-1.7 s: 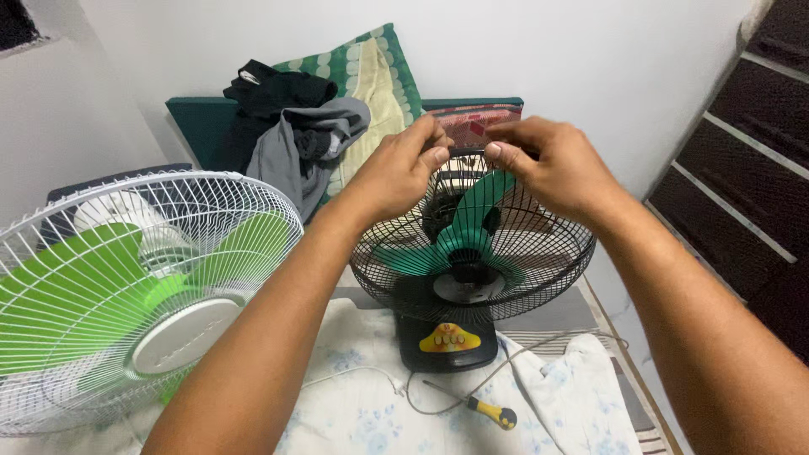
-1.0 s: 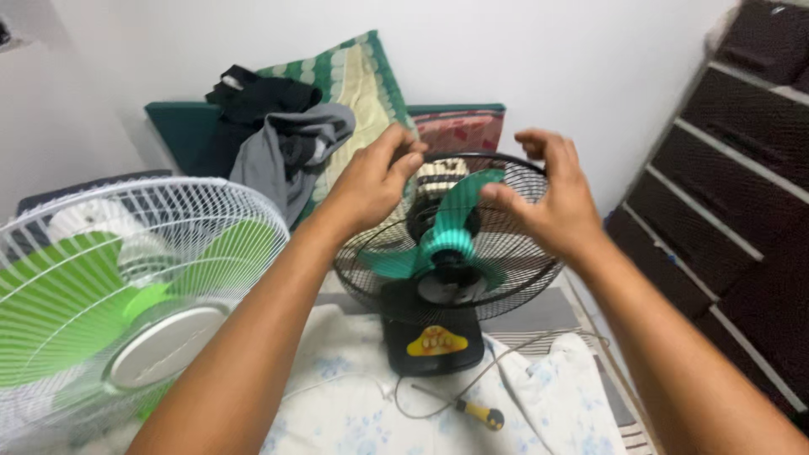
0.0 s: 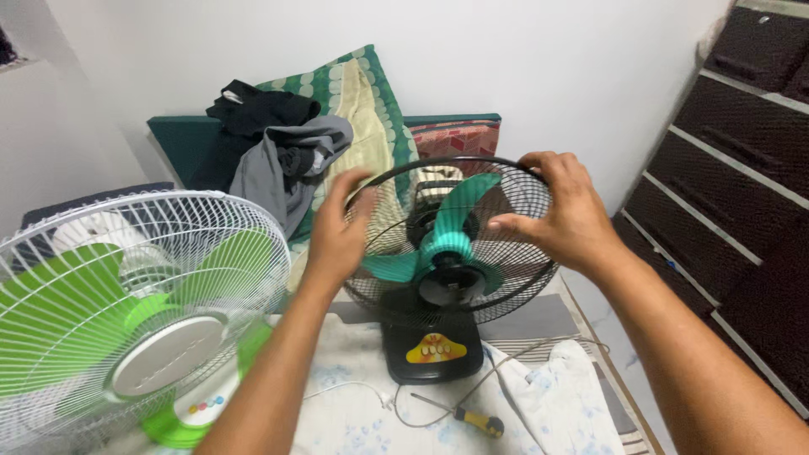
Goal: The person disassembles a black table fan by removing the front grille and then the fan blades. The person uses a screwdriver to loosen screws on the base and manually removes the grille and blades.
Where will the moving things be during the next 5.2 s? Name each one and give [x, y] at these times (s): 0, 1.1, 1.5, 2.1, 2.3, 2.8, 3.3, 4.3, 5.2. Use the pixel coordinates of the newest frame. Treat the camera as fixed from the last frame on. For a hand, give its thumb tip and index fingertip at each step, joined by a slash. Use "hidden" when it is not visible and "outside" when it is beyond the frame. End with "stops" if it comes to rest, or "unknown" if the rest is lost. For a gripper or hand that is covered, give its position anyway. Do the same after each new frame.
yellow and black screwdriver: [469, 417] [469, 417] [469, 417] [467, 415] [468, 419] [478, 342] [463, 339] [468, 336] [468, 334]
left hand: [375, 198]/[368, 179] [401, 314]/[401, 302] [402, 314]/[402, 303] [401, 329]/[403, 312] [403, 330]/[403, 314] [399, 325]/[401, 313] [391, 335]/[396, 321] stops
right hand: [489, 231]/[524, 164] [496, 215]/[535, 157] [492, 206]/[530, 150] [462, 408]/[461, 399] [472, 411]/[477, 402] [490, 351]/[489, 344] [473, 348]/[482, 348] [474, 349]/[475, 338] [469, 348]/[473, 332]

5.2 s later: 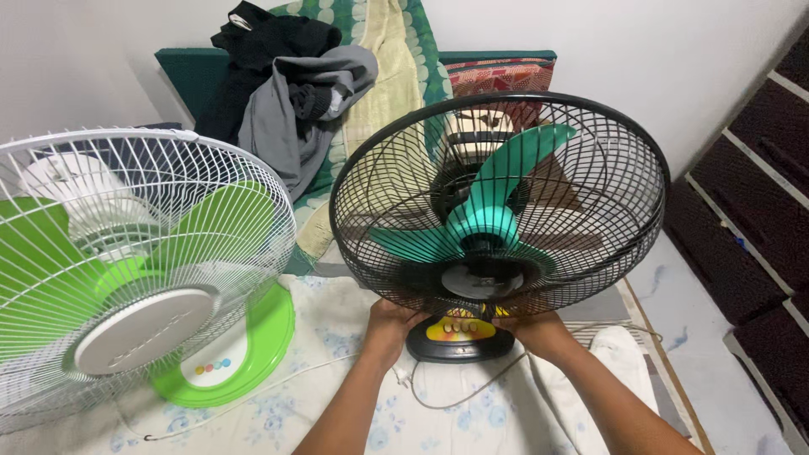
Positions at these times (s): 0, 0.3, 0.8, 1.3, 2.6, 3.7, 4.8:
yellow and black screwdriver: [498, 311] [497, 311] [498, 312] [499, 312] [499, 321] [497, 321] [495, 400]
left hand: [414, 308]/[419, 289] [412, 310]/[418, 288] [415, 306]/[420, 290] [416, 310]/[420, 289] [415, 307]/[419, 283] [411, 301]/[415, 288] [406, 291]/[407, 275]
right hand: [496, 322]/[501, 304] [495, 319]/[498, 302] [492, 316]/[496, 296] [494, 320]/[504, 301] [527, 316]/[507, 320] [515, 321]/[498, 323] [503, 379]/[498, 377]

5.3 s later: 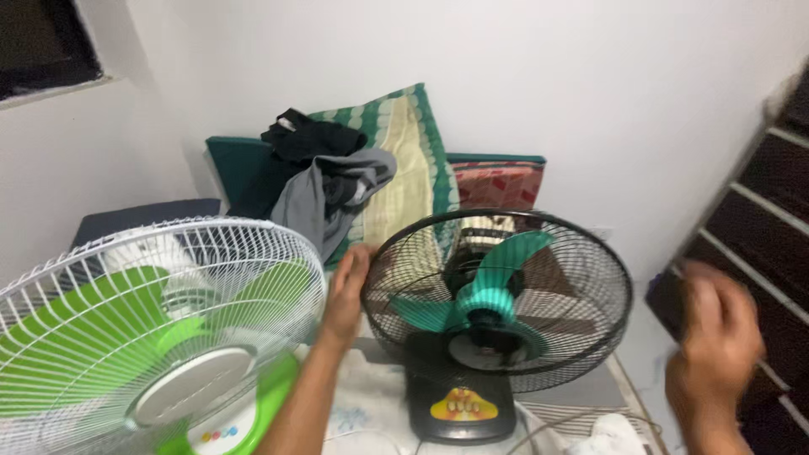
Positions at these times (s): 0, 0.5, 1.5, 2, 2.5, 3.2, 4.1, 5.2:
left hand: [360, 257]/[377, 249] [427, 224]/[433, 215] [426, 234]/[424, 227] [434, 240]/[432, 226] [443, 229]/[436, 223] [470, 237]/[434, 231] [411, 287]/[395, 246] [421, 361]/[433, 351]
right hand: [693, 298]/[681, 292] [542, 218]/[544, 224] [482, 316]/[489, 201] [483, 218]/[503, 215] [489, 210]/[511, 210] [485, 218]/[512, 222] [496, 231]/[511, 198] outside

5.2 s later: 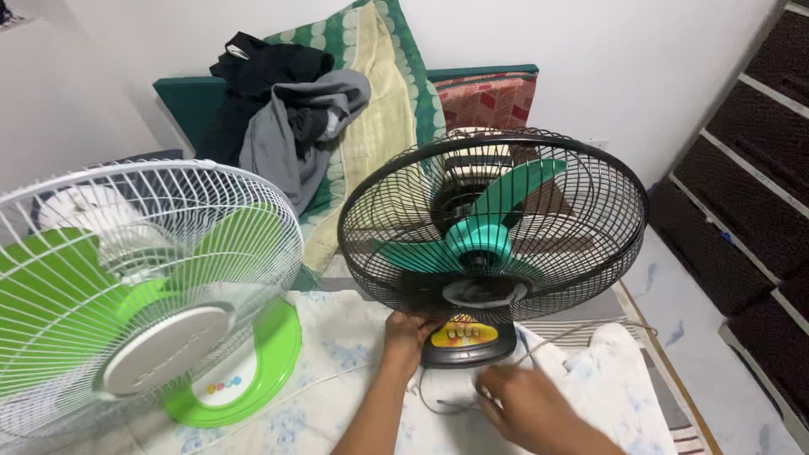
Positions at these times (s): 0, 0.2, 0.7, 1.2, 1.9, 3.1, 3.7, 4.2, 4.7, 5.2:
black table fan with teal blades: [480, 245] [478, 238] [468, 234] [463, 235] [466, 233] [468, 239] stops
yellow and black screwdriver: [480, 406] [498, 411] [508, 358] [504, 314] [499, 317] [496, 318] [494, 316] [492, 318] [496, 312] [503, 325]
left hand: [419, 296]/[430, 285] [424, 303]/[422, 284] [411, 306]/[419, 294] [409, 317]/[414, 296] [407, 312]/[415, 294] [410, 311]/[417, 299] [410, 314]/[417, 297] [413, 317]/[417, 297] [431, 316]/[429, 293] [416, 322]/[419, 295]
right hand: [485, 400]/[486, 391] [509, 418]/[508, 412] [508, 365]/[505, 346] [489, 317]/[486, 308] [490, 320]/[488, 316] [493, 327]/[490, 318] [490, 328]/[488, 307] [482, 325]/[483, 306] [481, 321]/[490, 292] [518, 320]/[510, 337]

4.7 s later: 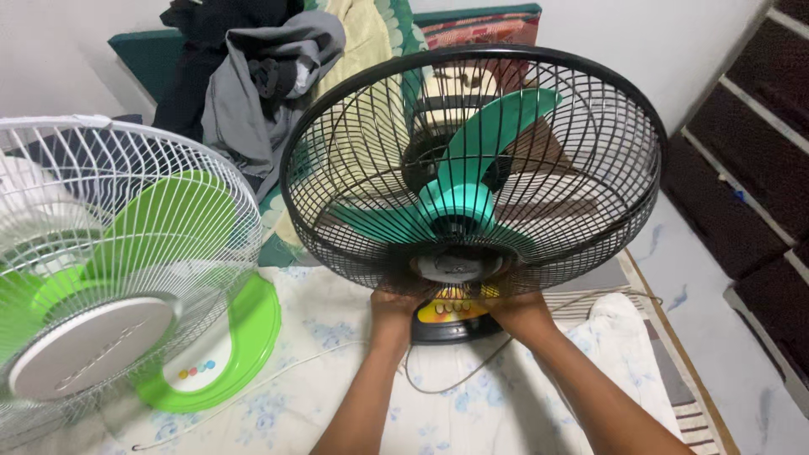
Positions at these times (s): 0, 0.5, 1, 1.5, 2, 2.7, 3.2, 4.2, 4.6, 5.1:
yellow and black screwdriver: [487, 292] [496, 304] [494, 307] [487, 299] [484, 298] [489, 299] stops
left hand: [422, 290]/[419, 266] [407, 296]/[410, 268] [404, 287]/[400, 262] [391, 281]/[398, 261] [395, 284]/[398, 263] [395, 284]/[397, 265] [396, 286]/[399, 266] [401, 283]/[405, 261] [402, 284]/[400, 258] [396, 282]/[402, 263]
right hand: [476, 294]/[485, 263] [515, 291]/[507, 308] [503, 294]/[496, 288] [500, 278]/[492, 281] [501, 281]/[495, 282] [501, 282]/[493, 295] [495, 280]/[486, 291] [503, 286]/[495, 289] [505, 295]/[503, 286] [498, 296]/[495, 294]

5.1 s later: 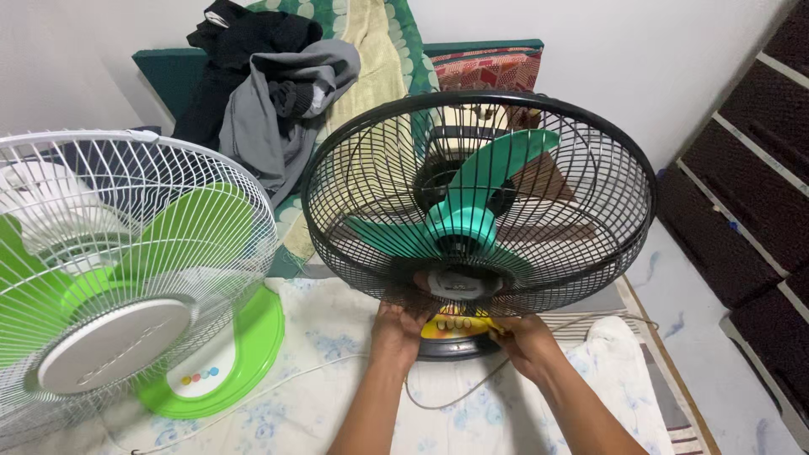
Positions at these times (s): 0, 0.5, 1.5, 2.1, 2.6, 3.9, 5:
black table fan with teal blades: [461, 229] [461, 227] [477, 223] [483, 216] [482, 221] [472, 223] [481, 217]
yellow and black screwdriver: [489, 322] [489, 323] [496, 403] stops
left hand: [396, 296]/[403, 278] [397, 292]/[401, 272] [414, 295]/[406, 267] [423, 285]/[413, 263] [419, 278]/[417, 258] [422, 293]/[412, 263] [401, 304]/[397, 282]
right hand: [497, 314]/[494, 313] [498, 313]/[493, 305] [520, 321]/[517, 306] [545, 131]/[566, 69] [546, 133]/[565, 63] [534, 141]/[552, 66] [554, 116]/[574, 52]

